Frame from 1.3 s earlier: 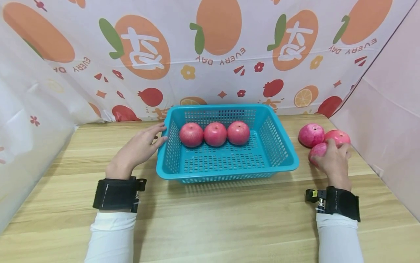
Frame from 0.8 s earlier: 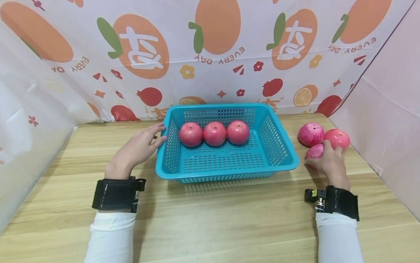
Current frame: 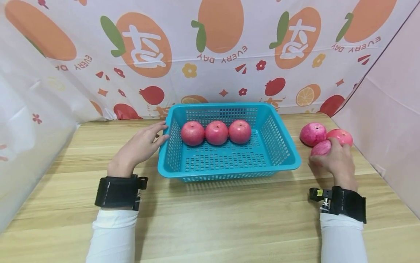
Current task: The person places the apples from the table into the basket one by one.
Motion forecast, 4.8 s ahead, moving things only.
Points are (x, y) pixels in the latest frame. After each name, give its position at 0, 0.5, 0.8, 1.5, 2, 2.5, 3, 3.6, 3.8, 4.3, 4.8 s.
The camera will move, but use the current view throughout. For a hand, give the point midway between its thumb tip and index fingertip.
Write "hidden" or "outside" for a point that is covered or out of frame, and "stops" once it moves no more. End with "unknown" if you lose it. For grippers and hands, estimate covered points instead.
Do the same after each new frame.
mottled pink apple: (323, 153) (321, 150) (324, 143) (324, 130) (321, 126) (314, 125) (282, 121) (271, 122) (268, 122) (264, 123) (257, 122)
right hand: (310, 150) (310, 147) (312, 139) (314, 123) (312, 119) (302, 119) (269, 116) (256, 119) (253, 119) (249, 120) (242, 121)

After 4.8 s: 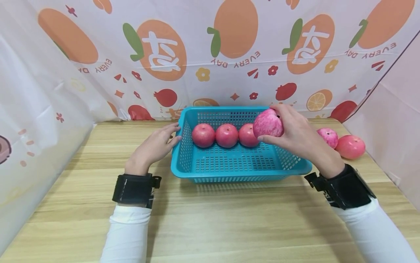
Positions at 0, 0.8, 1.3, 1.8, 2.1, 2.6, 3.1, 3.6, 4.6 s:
mottled pink apple: (268, 126) (259, 126) (253, 125) (247, 124) (243, 124) (238, 124) (228, 131) (226, 133) (219, 135)
right hand: (254, 124) (244, 125) (238, 124) (232, 122) (227, 122) (222, 123) (213, 130) (209, 134) (203, 137)

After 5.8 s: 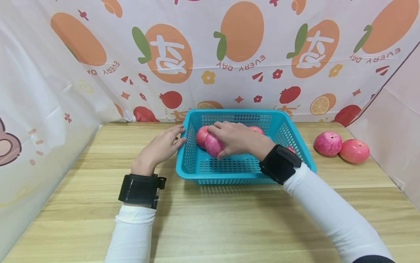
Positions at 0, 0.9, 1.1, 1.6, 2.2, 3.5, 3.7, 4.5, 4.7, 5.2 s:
mottled pink apple: (216, 144) (213, 154) (212, 157) (211, 161) stops
right hand: (200, 146) (198, 158) (197, 159) (196, 161) (196, 163) (196, 164) (196, 164) (204, 153) (208, 153) (214, 145)

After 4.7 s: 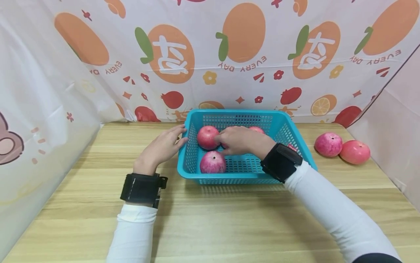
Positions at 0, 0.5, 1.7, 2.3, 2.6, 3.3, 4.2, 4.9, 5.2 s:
right hand: (209, 153) (215, 145) (233, 141) (242, 138) (244, 138) (258, 133) (272, 133) (276, 133) (278, 133)

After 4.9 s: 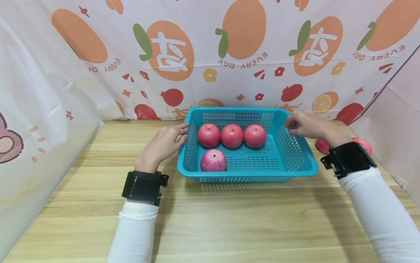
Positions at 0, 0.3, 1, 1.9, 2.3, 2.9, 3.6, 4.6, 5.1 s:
right hand: (277, 131) (279, 131) (284, 131) (293, 133) (298, 134) (307, 131) (315, 130) (317, 138) (310, 145)

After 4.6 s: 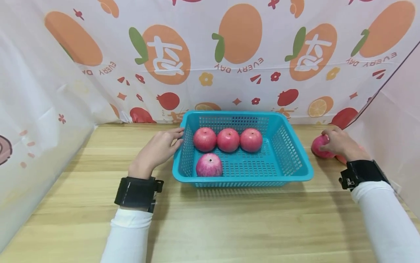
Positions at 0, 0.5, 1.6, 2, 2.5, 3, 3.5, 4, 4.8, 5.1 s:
mottled pink apple: (324, 147) (322, 152) (322, 153) (324, 146) (324, 142) (324, 139) (322, 137) (320, 134) (318, 133) (316, 132)
right hand: (312, 142) (306, 149) (304, 151) (307, 143) (308, 137) (308, 136) (304, 133) (303, 130) (300, 129) (298, 128)

